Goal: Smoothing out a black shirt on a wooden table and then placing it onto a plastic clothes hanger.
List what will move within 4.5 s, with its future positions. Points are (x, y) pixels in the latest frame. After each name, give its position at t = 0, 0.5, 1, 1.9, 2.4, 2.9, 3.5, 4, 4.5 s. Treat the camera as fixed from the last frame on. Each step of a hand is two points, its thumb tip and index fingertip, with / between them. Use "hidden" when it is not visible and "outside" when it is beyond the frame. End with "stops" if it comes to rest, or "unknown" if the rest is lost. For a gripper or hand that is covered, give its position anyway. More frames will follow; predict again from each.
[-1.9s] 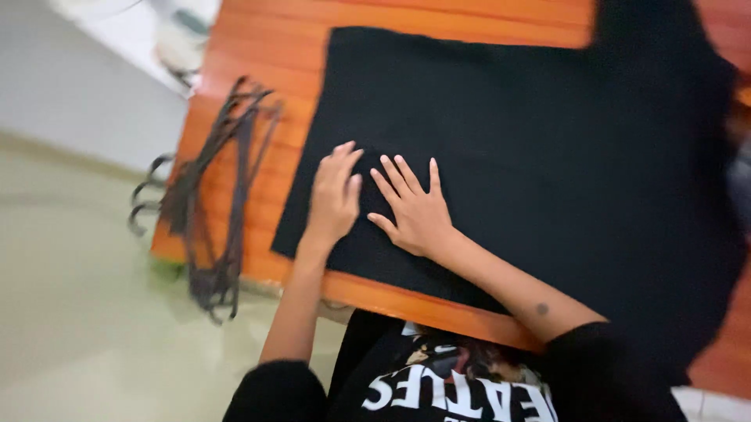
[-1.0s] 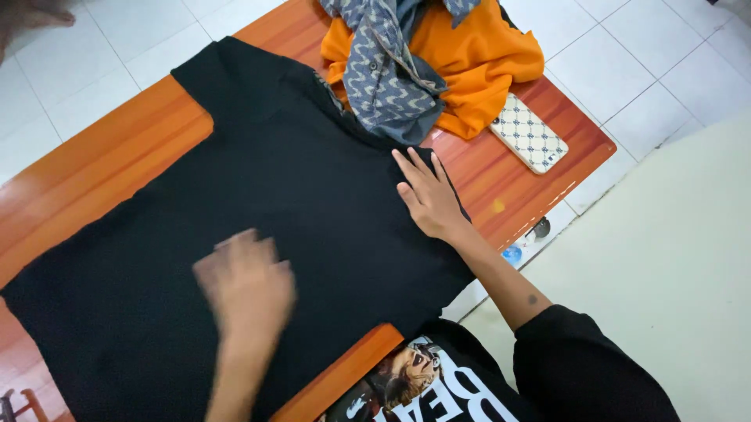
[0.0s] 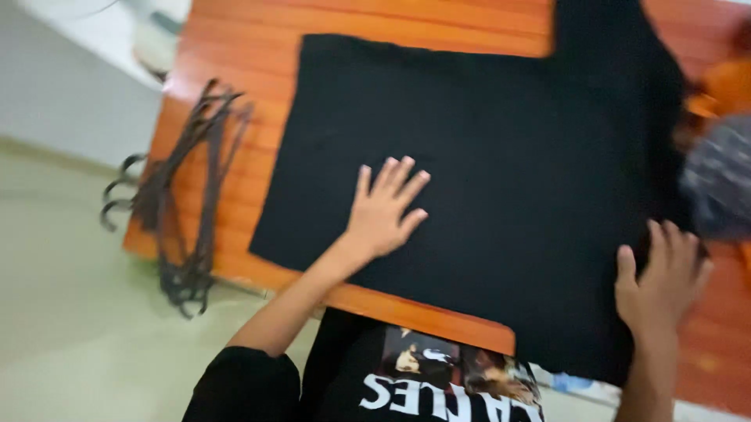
black sweater with grey geometric pattern: (493, 182) (499, 183) (490, 176) (488, 159) (488, 158) (500, 186) (481, 196) (474, 190) (469, 190)
left hand: (422, 214)/(423, 173) (303, 151)/(317, 143) (316, 152)/(327, 137) (337, 165)/(330, 154) (647, 284)/(685, 249) (484, 246)/(491, 202) (317, 180)/(320, 158) (331, 188)/(330, 165) (328, 191)/(323, 165)
right hand: (627, 251)/(657, 226) (379, 211)/(388, 165) (316, 210)/(324, 163) (633, 250)/(684, 217) (722, 273)/outside (641, 262)/(674, 231) (374, 232)/(380, 183) (336, 237)/(342, 189) (618, 258)/(664, 222)

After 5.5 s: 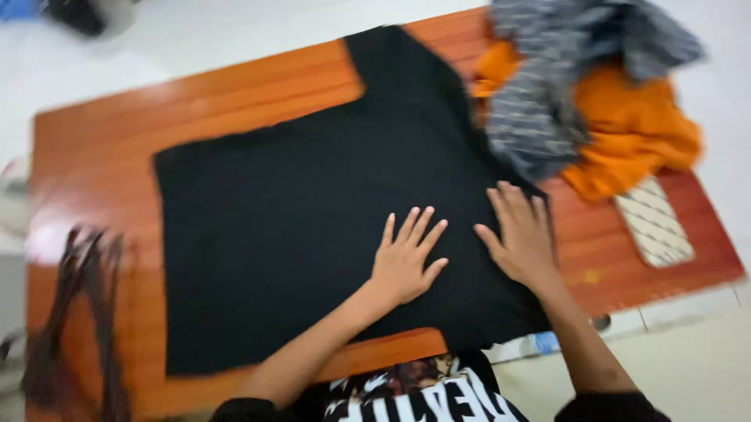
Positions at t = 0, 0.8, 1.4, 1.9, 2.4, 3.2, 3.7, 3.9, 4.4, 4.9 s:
black sweater with grey geometric pattern: (358, 223) (355, 217) (354, 206) (353, 205) (335, 202) (368, 218) (350, 222) (346, 223) (361, 207) (363, 214)
left hand: (444, 261)/(441, 220) (166, 258)/(187, 243) (199, 250)/(204, 236) (241, 252)/(222, 240) (512, 231)/(506, 188) (246, 268)/(245, 247) (165, 264)/(170, 255) (177, 257)/(181, 247) (200, 246)/(207, 238) (276, 237)/(257, 214)
right hand: (480, 228)/(495, 189) (223, 322)/(211, 275) (323, 272)/(313, 230) (491, 227)/(507, 188) (523, 217)/(530, 179) (492, 227)/(508, 205) (206, 329)/(183, 291) (214, 326)/(195, 289) (348, 265)/(336, 226) (425, 263)/(423, 223)

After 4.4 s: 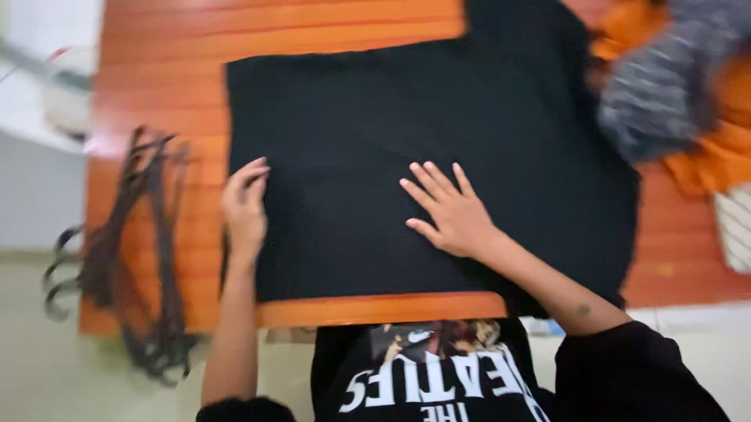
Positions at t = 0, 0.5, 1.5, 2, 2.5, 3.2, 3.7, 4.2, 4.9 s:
black sweater with grey geometric pattern: (434, 164) (437, 173) (422, 176) (419, 181) (381, 190) (346, 204) (385, 33) (403, 73) (452, 193)
left hand: (259, 179)/(265, 171) (341, 182)/(325, 154) (454, 228)/(453, 188) (314, 194)/(280, 170) (409, 255)/(392, 236) (373, 239)/(375, 213) (319, 13)/outside (265, 120)/(293, 106) (248, 89)/outside
right hand: (410, 223)/(405, 180) (493, 234)/(499, 192) (566, 216)/(568, 192) (608, 246)/(641, 234) (437, 218)/(437, 197) (393, 107)/(407, 80) outside (589, 80)/(642, 37) (599, 73)/(622, 35)

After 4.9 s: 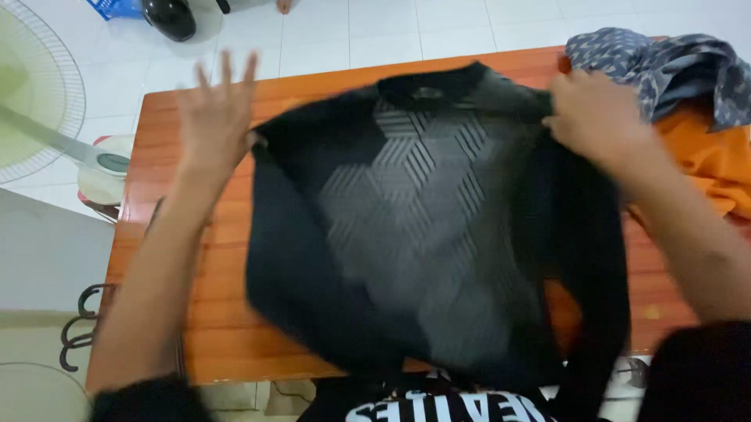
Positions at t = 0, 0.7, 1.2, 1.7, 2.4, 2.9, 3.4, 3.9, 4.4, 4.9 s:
black sweater with grey geometric pattern: (428, 223) (407, 230) (413, 260) (413, 266) (408, 272) (402, 256) (394, 208) (405, 215) (414, 265) (412, 267)
black plastic hanger: (141, 304) (141, 304) (141, 304) (141, 304) (141, 304) (141, 304) (140, 306) (129, 278) (353, 162) (406, 148)
left hand: (260, 141)/(249, 54) (345, 176)/(330, 143) (344, 230)/(325, 192) (363, 208)/(348, 174) (367, 212)/(352, 176) (379, 206)/(367, 176) (386, 209)/(375, 178) (380, 214)/(372, 185) (370, 209)/(359, 177) (368, 210)/(356, 176)
right hand: (546, 124)/(559, 94) (472, 124)/(474, 109) (453, 200)/(466, 161) (449, 204)/(461, 163) (442, 186)/(447, 163) (223, 213)/(213, 210) (166, 258)/(160, 255) (180, 232)/(161, 232) (398, 162)/(396, 155) (446, 165)/(459, 160)

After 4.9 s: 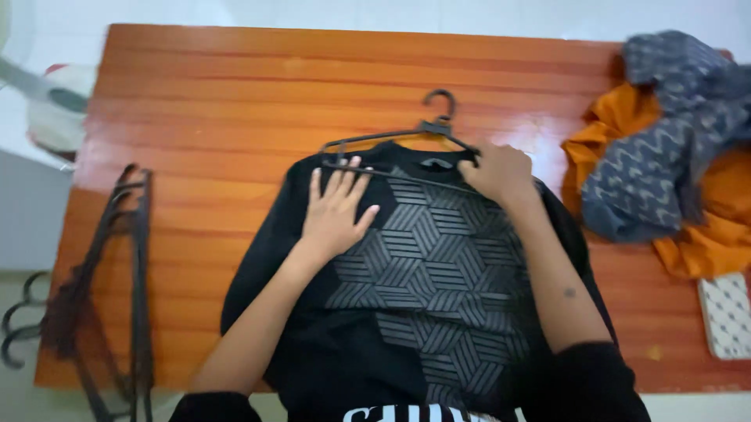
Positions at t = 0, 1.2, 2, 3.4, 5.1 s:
black sweater with grey geometric pattern: (417, 281) (430, 293) (426, 287) (424, 292) (432, 293)
black plastic hanger: (428, 143) (467, 116) (521, 124) (426, 151) (427, 153)
left hand: (376, 210)/(367, 169) (410, 156)/(382, 158) (375, 144)/(377, 154) (411, 125)/(398, 138) (423, 148)/(396, 142)
right hand: (469, 167)/(484, 162) (508, 130)/(512, 137) (582, 109)/(583, 147) (453, 165)/(459, 163) unknown

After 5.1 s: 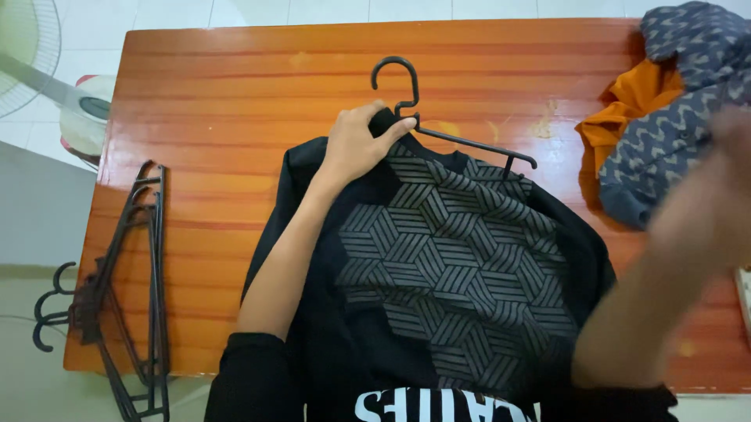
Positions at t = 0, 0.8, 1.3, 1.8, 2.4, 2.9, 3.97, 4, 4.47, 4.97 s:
black sweater with grey geometric pattern: (428, 270) (414, 275) (419, 275) (421, 274) (420, 271) (435, 276) (431, 282) (431, 282) (436, 291) (445, 277)
black plastic hanger: (411, 127) (404, 130) (401, 130) (410, 134) (401, 134) (415, 149) (407, 152) (410, 151) (413, 159) (401, 137)
grey-blue zigzag patterned garment: (681, 117) (681, 117) (681, 117) (681, 117) (681, 117) (681, 117) (681, 117) (681, 117) (681, 117) (735, 117)
left hand: (412, 126)/(387, 123) (402, 130)/(383, 130) (401, 131)/(383, 130) (404, 137)/(407, 116) (392, 139)/(399, 117) (412, 154)/(421, 127) (420, 148)/(419, 151) (421, 148)/(420, 150) (420, 170)/(413, 156) (405, 152)/(391, 141)

